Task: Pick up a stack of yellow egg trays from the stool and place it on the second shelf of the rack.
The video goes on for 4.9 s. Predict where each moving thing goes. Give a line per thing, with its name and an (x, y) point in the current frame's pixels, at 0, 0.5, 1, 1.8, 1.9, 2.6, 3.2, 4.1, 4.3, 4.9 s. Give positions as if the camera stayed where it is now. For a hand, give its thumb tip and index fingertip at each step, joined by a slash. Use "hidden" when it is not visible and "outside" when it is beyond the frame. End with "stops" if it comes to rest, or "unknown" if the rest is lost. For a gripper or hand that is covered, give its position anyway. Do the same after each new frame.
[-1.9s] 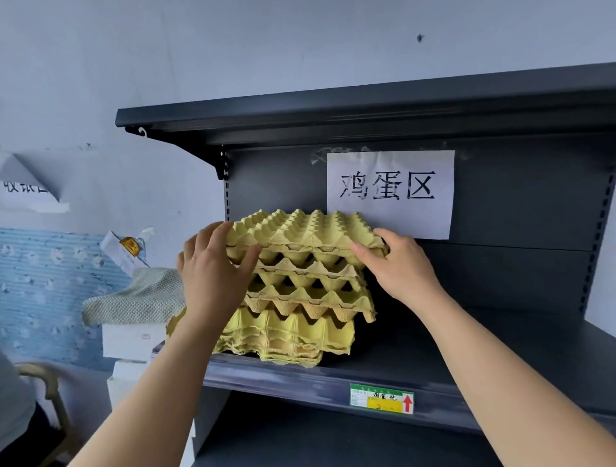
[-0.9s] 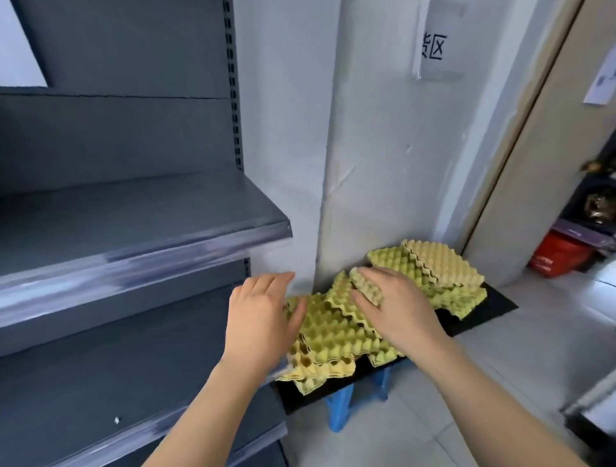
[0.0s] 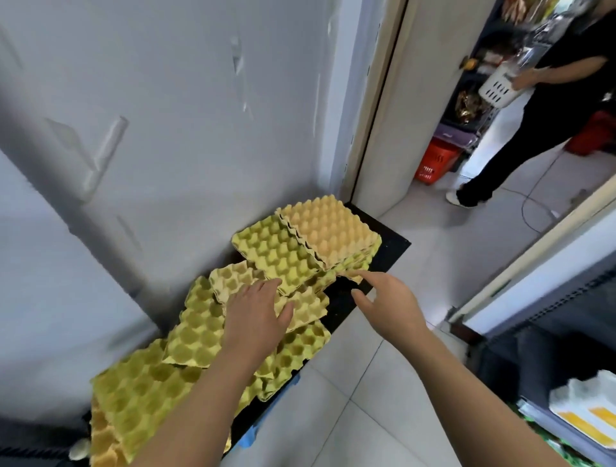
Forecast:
orange-yellow egg tray stack: (327, 229) (327, 229) (328, 224) (329, 210) (327, 201) (224, 204) hidden hidden hidden hidden
left hand: (292, 296)/(279, 279) (334, 248)/(316, 240) (338, 248)/(304, 235) (344, 239)/(305, 228) (345, 233)/(305, 224) (278, 279)/(229, 278) unknown
right hand: (354, 286)/(357, 274) (378, 232)/(380, 222) (360, 235)/(364, 223) (360, 219)/(359, 203) (361, 209)/(357, 193) (290, 204)/(262, 154) unknown

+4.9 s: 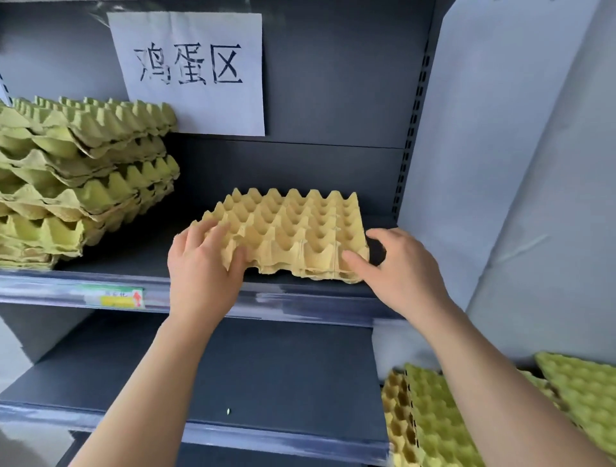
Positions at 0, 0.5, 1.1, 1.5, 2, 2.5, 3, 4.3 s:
orange-yellow egg tray stack: (286, 234) (300, 247) stops
bright yellow egg tray stack: (580, 390) (580, 390) (580, 390) (580, 390) outside outside outside outside
left hand: (238, 248)/(225, 232) (518, 326)/(498, 308) outside outside outside/(587, 399) outside/(572, 407) outside/(594, 390) outside
right hand: (344, 251)/(364, 233) (569, 341)/(577, 321) outside outside outside outside outside outside

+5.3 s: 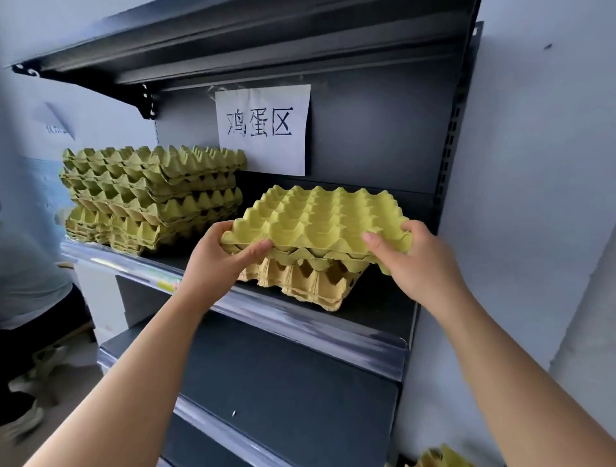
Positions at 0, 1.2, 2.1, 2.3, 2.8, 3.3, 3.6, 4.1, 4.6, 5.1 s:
bright yellow egg tray stack: (320, 223) (298, 231) (327, 251) stops
pale yellow egg tray stack: outside outside outside outside outside outside outside outside outside (541, 352)
left hand: (270, 244)/(247, 225) (241, 237)/(237, 223) outside/(524, 451) outside outside outside outside outside outside outside/(583, 439)
right hand: (364, 232)/(399, 222) (316, 241)/(367, 235) outside outside outside outside outside outside outside outside

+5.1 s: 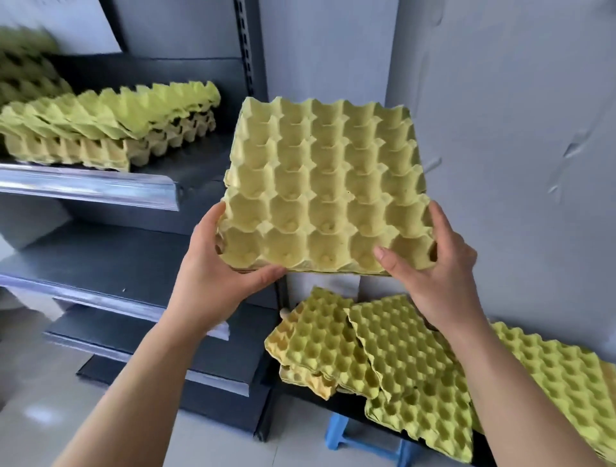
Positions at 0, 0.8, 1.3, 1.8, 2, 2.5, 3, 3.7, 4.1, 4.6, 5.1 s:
pale yellow egg tray stack: (325, 187) (97, 44) (83, 64) (93, 86) (98, 88) (117, 112) stops
left hand: (284, 273)/(231, 199) (3, 89)/outside outside outside (4, 95)/outside (55, 129)/(68, 117) (295, 276)/(306, 266) (497, 361)/(497, 343) (528, 380)/(511, 352) (518, 397)/(477, 356) (539, 391)/(491, 352)
right hand: (379, 251)/(431, 197) (100, 50)/(185, 51) (35, 43)/(133, 57) (37, 67)/(126, 75) (24, 66)/(128, 76) (105, 124)/(140, 107) (348, 304)/(375, 293) (590, 405)/(607, 402) outside (597, 422)/outside (598, 418)/outside

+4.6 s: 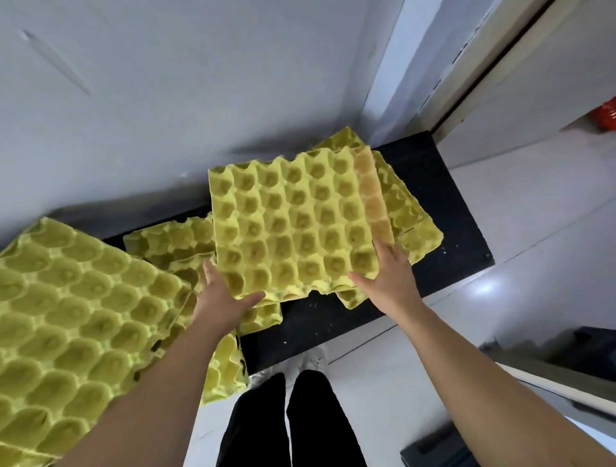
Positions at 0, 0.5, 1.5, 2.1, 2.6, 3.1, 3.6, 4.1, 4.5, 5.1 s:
bright yellow egg tray stack: (294, 224) (294, 221) outside hidden hidden hidden hidden hidden hidden hidden
left hand: (264, 292)/(205, 257) (275, 287)/(214, 245) unknown

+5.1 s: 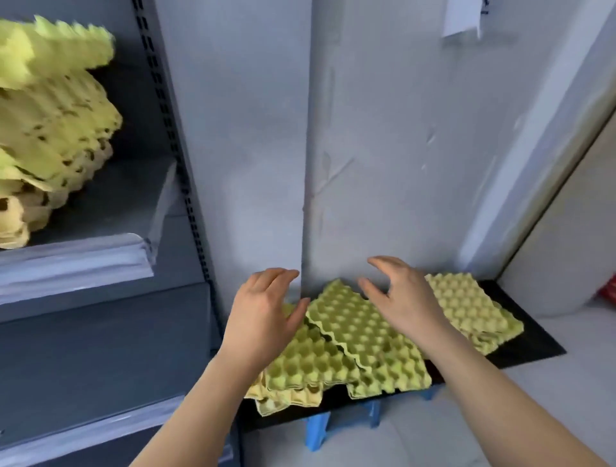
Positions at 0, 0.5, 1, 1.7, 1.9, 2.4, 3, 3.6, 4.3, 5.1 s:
yellow-green egg tray stack: (348, 323) (348, 323) (347, 316) (349, 311) (355, 295) (356, 260) (317, 159) outside outside outside
left hand: (307, 299)/(296, 278) (331, 317)/(324, 302) (329, 325)/(313, 299) (334, 317)/(320, 292) (339, 305)/(320, 281) (354, 292)/(315, 270) (316, 258)/(202, 192) unknown
right hand: (360, 279)/(367, 259) (387, 318)/(395, 309) (364, 346)/(382, 341) (368, 359)/(376, 355) (374, 340)/(389, 328) (402, 299)/(411, 270) (422, 237)/(434, 170) outside outside outside

